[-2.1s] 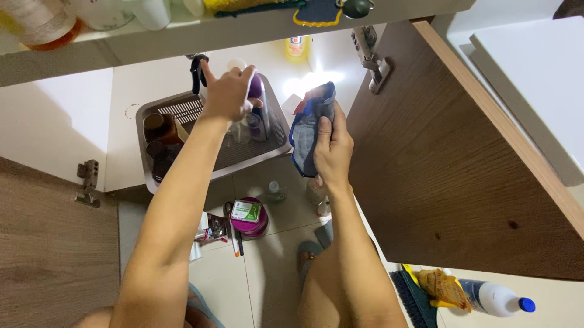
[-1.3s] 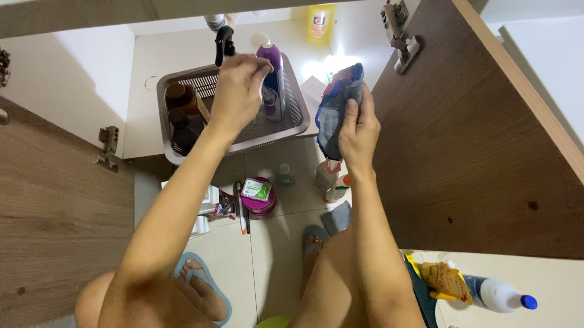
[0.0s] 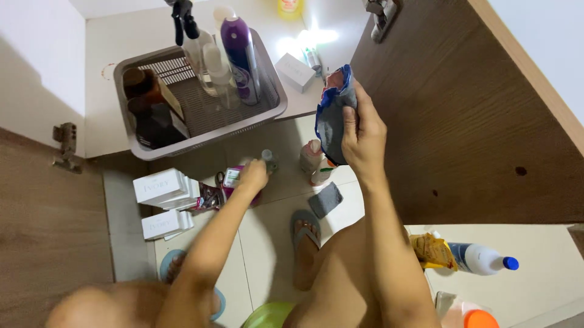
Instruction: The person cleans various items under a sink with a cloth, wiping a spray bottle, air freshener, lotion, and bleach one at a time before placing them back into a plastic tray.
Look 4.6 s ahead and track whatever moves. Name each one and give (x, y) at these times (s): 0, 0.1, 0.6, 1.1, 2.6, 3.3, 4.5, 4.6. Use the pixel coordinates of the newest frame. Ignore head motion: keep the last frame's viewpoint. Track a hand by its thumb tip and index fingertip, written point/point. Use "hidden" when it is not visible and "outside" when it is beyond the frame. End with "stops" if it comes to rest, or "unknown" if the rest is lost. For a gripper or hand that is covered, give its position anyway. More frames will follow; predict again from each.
blue and grey cloth: (334, 116) (333, 112) (318, 108) (307, 113) (214, 140) (220, 137) (223, 142) (234, 129)
clear bottle with white cap: (269, 162) (269, 162) (271, 165) (272, 164) (157, 186) (160, 170) (158, 172) (152, 175)
left hand: (270, 173)/(263, 167) (269, 174)/(259, 157) (277, 168)/(275, 166) (265, 157)/(259, 136) (211, 177)/(198, 146) (202, 176)/(187, 140) (205, 170)/(186, 140) (204, 170)/(184, 136)
right hand: (346, 105)/(353, 80) (345, 104)/(353, 78) (330, 103)/(338, 75) (321, 101)/(329, 77) (212, 130)/(219, 107) (224, 123)/(228, 106) (219, 129)/(222, 126) (236, 112)/(232, 116)

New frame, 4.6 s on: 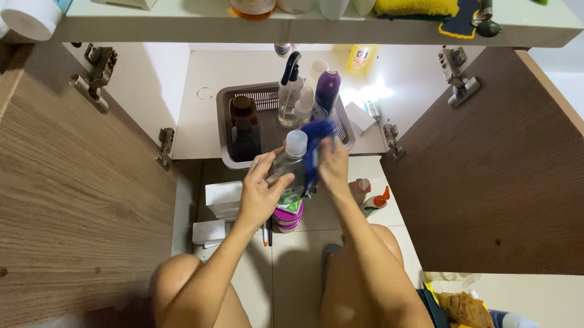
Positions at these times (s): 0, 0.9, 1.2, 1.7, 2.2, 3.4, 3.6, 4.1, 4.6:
blue and grey cloth: (316, 150) (298, 163) (297, 162) (294, 167) (276, 184) (322, 149) (323, 146) (325, 139) (338, 137)
clear bottle with white cap: (291, 169) (277, 154) (278, 154) (265, 172) (265, 177) (200, 115) (201, 79) (239, 80) (240, 94)
left hand: (292, 178)/(282, 149) (275, 162)/(267, 137) (273, 161)/(260, 139) (260, 154)/(252, 143) (263, 170)/(250, 151) (181, 104)/(157, 85) (186, 70)/(164, 55) (239, 67)/(223, 50) (239, 86)/(228, 74)
right hand: (324, 137)/(314, 140) (293, 156)/(302, 140) (280, 166)/(299, 139) (288, 161)/(298, 155) (261, 207)/(260, 160) (319, 134)/(324, 127) (318, 133)/(321, 125) (319, 128)/(321, 121) (332, 125)/(335, 119)

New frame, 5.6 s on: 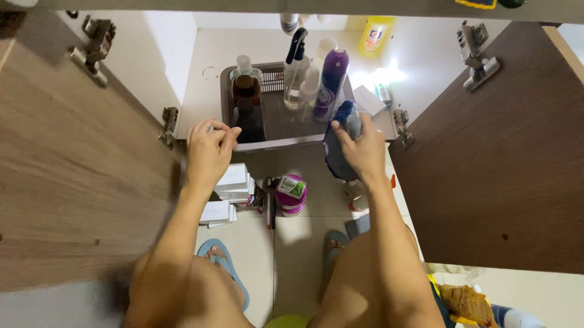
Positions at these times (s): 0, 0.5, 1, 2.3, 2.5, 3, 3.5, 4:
blue and grey cloth: (340, 139) (335, 155) (345, 168) (320, 165) (322, 164) (389, 143) (407, 140) (406, 142)
white lotion bottle with orange pump: (361, 202) (361, 202) (361, 202) (361, 202) (361, 202) (361, 202) (361, 202) (373, 194)
left hand: (239, 130)/(231, 144) (273, 143)/(275, 131) (336, 150)/(326, 122) (305, 146)/(302, 142) (303, 147)/(297, 146) (329, 160)/(329, 149) (371, 181)/(375, 173) (382, 186)/(384, 180)
right hand: (332, 123)/(349, 122) (320, 151)/(343, 128) (332, 170)/(347, 149) (327, 172)/(325, 153) (331, 170)/(330, 150) (395, 142)/(404, 127) (414, 141)/(422, 128) (412, 144)/(420, 132)

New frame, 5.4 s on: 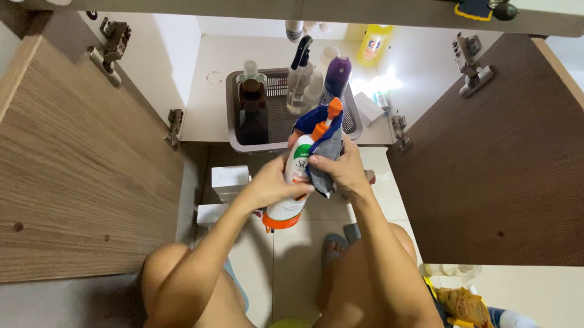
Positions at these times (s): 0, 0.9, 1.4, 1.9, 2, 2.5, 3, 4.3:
blue and grey cloth: (323, 146) (309, 142) (343, 184) (315, 152) (315, 151) (342, 171) (306, 151) (385, 132)
white lotion bottle with orange pump: (295, 179) (283, 187) (301, 222) (287, 182) (287, 184) (301, 213) (283, 179) (315, 99)
left hand: (309, 191)/(306, 162) (299, 190)/(283, 160) (303, 206)/(326, 196) (298, 181)/(288, 170) (295, 183)/(287, 172) (317, 199)/(320, 187) (290, 179)/(285, 163) (305, 113)/(297, 91)
right hand: (311, 158)/(317, 134) (315, 134)/(312, 134) (338, 168)/(313, 152) (309, 134)/(304, 135) (308, 133)/(304, 136) (335, 163)/(325, 152) (320, 129)/(307, 136) (413, 109)/(392, 108)

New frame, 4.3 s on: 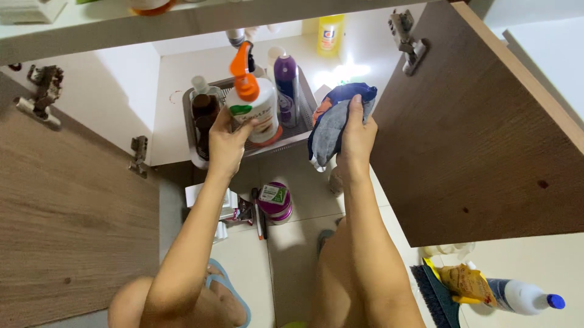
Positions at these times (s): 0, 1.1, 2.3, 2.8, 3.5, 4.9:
blue and grey cloth: (336, 126) (353, 126) (352, 127) (345, 136) (363, 126) (371, 133)
white lotion bottle with orange pump: (255, 107) (287, 103) stops
left hand: (256, 121)/(244, 100) (287, 108)/(277, 94) (291, 122)/(277, 112) (333, 133)/(330, 126) (322, 138)/(327, 142) (329, 175)/(330, 166)
right hand: (358, 97)/(339, 99) (381, 102)/(361, 108) (375, 99)/(355, 107) (360, 111)/(350, 115) (364, 125)/(375, 111) (374, 132)/(392, 119)

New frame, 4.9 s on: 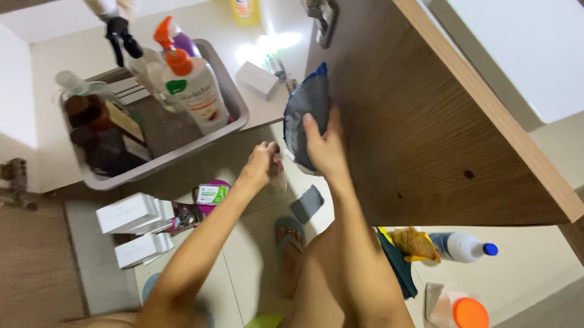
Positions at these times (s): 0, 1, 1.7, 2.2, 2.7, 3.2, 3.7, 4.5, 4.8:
blue and grey cloth: (306, 117) (183, 190) (181, 184) (187, 173) (160, 165) (171, 170) (167, 174) (161, 179) (171, 170)
cream pump bottle with pink scrunchie: (276, 171) (99, 221) (119, 224) (110, 226) (106, 233) (115, 233) stops
left hand: (277, 163)/(276, 152) (137, 160)/(98, 119) (170, 223)/(168, 187) (163, 214)/(164, 185) (174, 224)/(155, 188) (184, 228)/(158, 189) (183, 231)/(158, 191) (188, 225)/(161, 189) (186, 227)/(161, 190)
right hand: (308, 115)/(327, 96) (160, 222)/(180, 161) (171, 201)/(172, 172) (192, 137)/(179, 142) (167, 149)/(135, 146) (168, 159)/(163, 142) (160, 169)/(152, 148) (159, 181)/(142, 157) (171, 171)/(160, 157)

